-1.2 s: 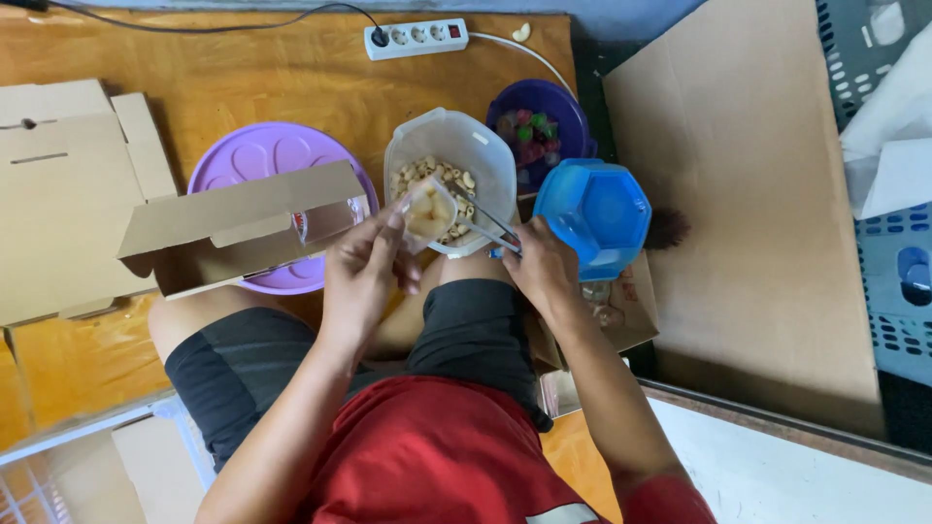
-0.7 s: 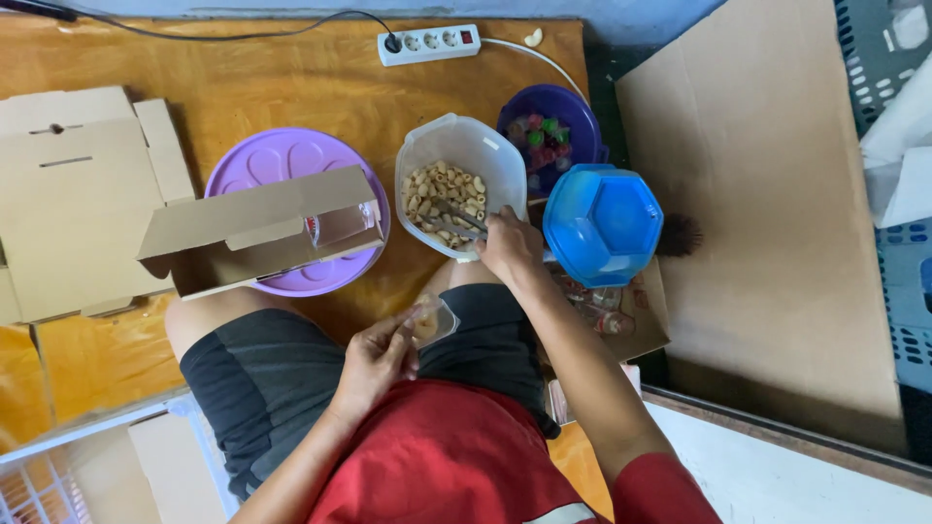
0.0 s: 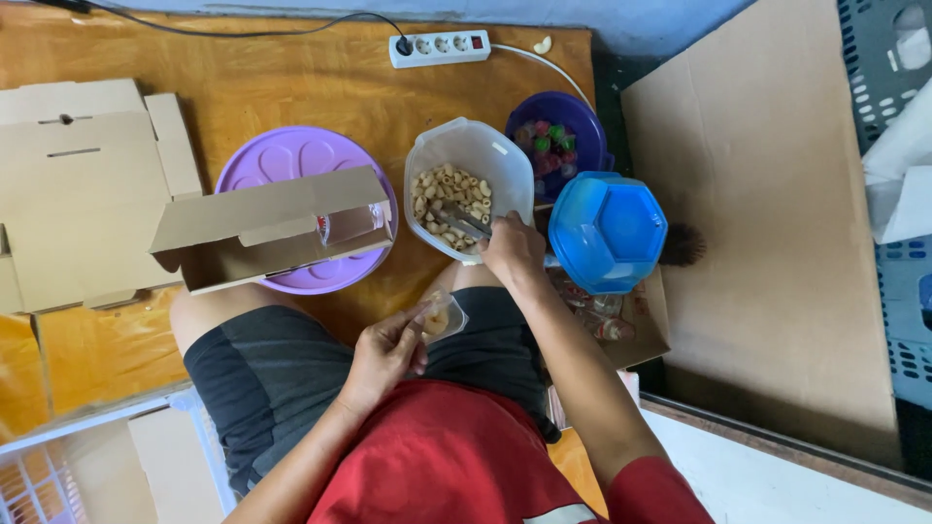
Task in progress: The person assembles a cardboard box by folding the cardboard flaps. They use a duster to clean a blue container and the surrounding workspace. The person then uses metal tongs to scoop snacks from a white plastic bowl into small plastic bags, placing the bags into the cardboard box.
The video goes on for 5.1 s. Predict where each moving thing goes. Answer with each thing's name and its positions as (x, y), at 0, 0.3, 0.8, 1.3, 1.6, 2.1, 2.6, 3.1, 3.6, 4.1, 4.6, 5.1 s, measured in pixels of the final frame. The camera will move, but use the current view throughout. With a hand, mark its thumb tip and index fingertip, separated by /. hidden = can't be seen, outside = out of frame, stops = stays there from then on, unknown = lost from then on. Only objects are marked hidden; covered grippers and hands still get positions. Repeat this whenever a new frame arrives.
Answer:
metal tongs: (466, 223) (468, 220) (489, 220) (584, 236) (574, 279) (557, 287) (656, 256) (644, 337) (593, 342) stops
small clear plastic snack bag: (440, 317) (440, 313) (438, 303) (461, 218) (460, 210) (470, 214) (475, 213) (485, 248) (499, 283) (484, 285) (439, 281) (438, 281)
small bunch of cashew-shaped snacks: hidden hidden (444, 197) (506, 152) (482, 196) (481, 212) hidden hidden hidden hidden hidden hidden
left hand: (418, 320)/(431, 311) (418, 320)/(431, 306) (416, 305)/(429, 292) (437, 224)/(447, 209) (455, 217)/(454, 196) (463, 232)/(460, 206) (458, 226)/(464, 202) (464, 251)/(476, 231) (473, 269)/(491, 270) (448, 252)/(470, 253) (434, 253)/(433, 248) (420, 250)/(431, 250)
right hand: (482, 243)/(497, 235) (485, 240)/(499, 232) (518, 246)/(529, 237) (631, 298)/(639, 275) (620, 342)/(633, 311) (599, 339)/(608, 311) (685, 327)/(699, 305) (662, 369)/(669, 375) (587, 322)/(596, 302) (506, 260)/(503, 243) (467, 254)/(467, 213) (462, 248)/(464, 241)

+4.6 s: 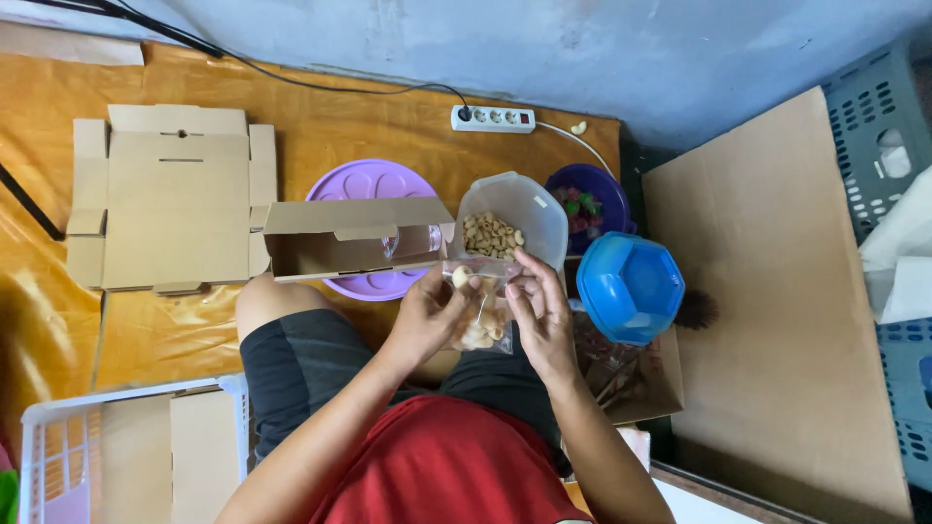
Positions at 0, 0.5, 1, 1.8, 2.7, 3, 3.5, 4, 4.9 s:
small clear plastic snack bag: (482, 307) (482, 307) (476, 307) (466, 328) (345, 249) stops
blue hexagonal plastic lid: (631, 287) (631, 287) (631, 287) (631, 287) (631, 287) (631, 287) (631, 287) (636, 284) (524, 230)
left hand: (484, 281)/(480, 278) (473, 276)/(480, 279) (456, 264)/(459, 272) (432, 300)/(433, 303) (338, 274)/(323, 260) (333, 276)/(320, 259) (269, 315)/(255, 313) stops
right hand: (512, 285)/(517, 251) (507, 280)/(510, 274) (515, 276)/(517, 265) (491, 286)/(490, 289) (483, 311)/(477, 314) (490, 311)/(486, 312) (630, 321)/(631, 319) (666, 309)/(660, 319) (568, 243)/(575, 252)

